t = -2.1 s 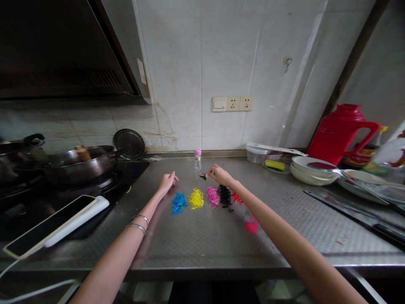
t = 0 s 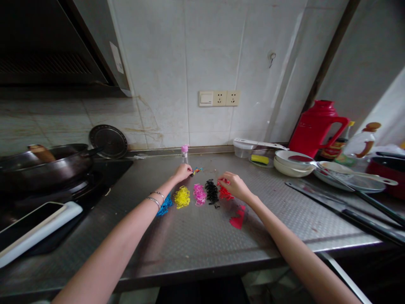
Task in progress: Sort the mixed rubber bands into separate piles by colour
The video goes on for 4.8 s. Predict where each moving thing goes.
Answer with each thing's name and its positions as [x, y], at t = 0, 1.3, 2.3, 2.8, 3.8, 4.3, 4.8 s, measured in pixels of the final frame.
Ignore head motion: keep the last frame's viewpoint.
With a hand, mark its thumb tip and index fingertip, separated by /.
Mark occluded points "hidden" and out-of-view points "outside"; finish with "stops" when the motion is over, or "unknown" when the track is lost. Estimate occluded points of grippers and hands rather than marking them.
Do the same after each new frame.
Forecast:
black rubber band: [192, 175] [209, 181] hidden hidden hidden hidden hidden
black rubber band: hidden hidden hidden [192, 176] [212, 181] hidden hidden
left hand: [192, 172]/[193, 173] [209, 180]/[208, 181] [174, 169]/[174, 175] [175, 170]/[174, 175] [176, 171]/[176, 176] [176, 175]/[177, 176] [185, 174]/[188, 172]
right hand: [221, 182]/[218, 182] [224, 182]/[221, 183] [210, 180]/[207, 177] [194, 177]/[195, 176] [214, 182]/[212, 182] [220, 175]/[220, 177] [219, 176]/[221, 179]

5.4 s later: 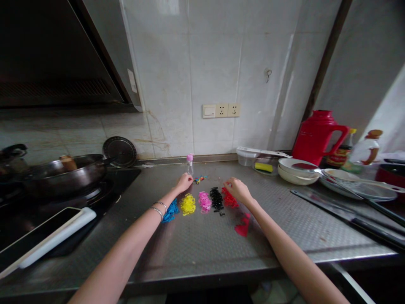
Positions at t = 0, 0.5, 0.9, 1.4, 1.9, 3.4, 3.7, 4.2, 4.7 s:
black rubber band: [193, 182] [213, 188] hidden hidden hidden hidden hidden hidden hidden
yellow rubber band: hidden hidden hidden hidden hidden [203, 177] [191, 190] hidden hidden
left hand: [193, 180]/[193, 182] [211, 188]/[213, 189] [193, 176]/[193, 181] [180, 174]/[183, 181] [179, 174]/[183, 181] [179, 175]/[182, 181] [179, 175]/[183, 182] [180, 175]/[182, 182] [188, 180]/[189, 182]
right hand: [225, 184]/[226, 186] [225, 183]/[226, 187] [225, 183]/[226, 187] [221, 183]/[222, 186] [210, 178]/[205, 176] [206, 180]/[203, 178] [194, 193]/[189, 191] [205, 190]/[199, 187] [223, 178]/[221, 177]

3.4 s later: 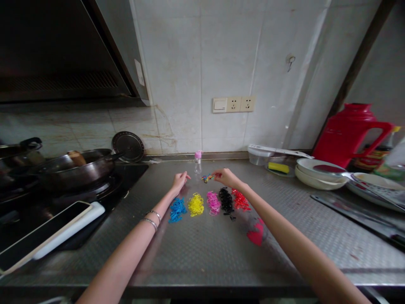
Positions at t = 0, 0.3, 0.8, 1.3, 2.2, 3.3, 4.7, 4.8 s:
yellow rubber band: [212, 176] [199, 189] hidden hidden hidden hidden hidden hidden
red rubber band: hidden hidden hidden hidden [206, 178] [240, 194] hidden hidden
left hand: [186, 172]/[190, 179] [187, 173]/[190, 180] [187, 173]/[190, 180] [196, 178]/[197, 180] [207, 177]/[208, 178] [238, 195]/[242, 196] [184, 170]/[187, 177] [184, 170]/[187, 177]
right hand: [215, 179]/[211, 176] [202, 193]/[197, 190] [214, 190]/[208, 186] [234, 178]/[231, 177] [232, 182]/[228, 181] [240, 180]/[236, 179] [223, 177]/[219, 174] [221, 178]/[217, 175]

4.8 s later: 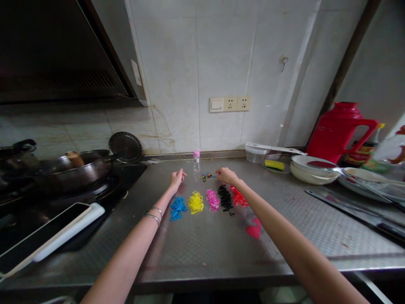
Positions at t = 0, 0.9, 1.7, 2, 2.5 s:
left hand: [182, 170]/[186, 176] [182, 170]/[186, 177] [190, 177]/[190, 178] [193, 180]/[194, 180] [201, 177]/[202, 179]
right hand: [219, 176]/[215, 174] [194, 187]/[192, 187] [224, 181]/[220, 180] [227, 183]/[224, 182] [227, 184]/[224, 183]

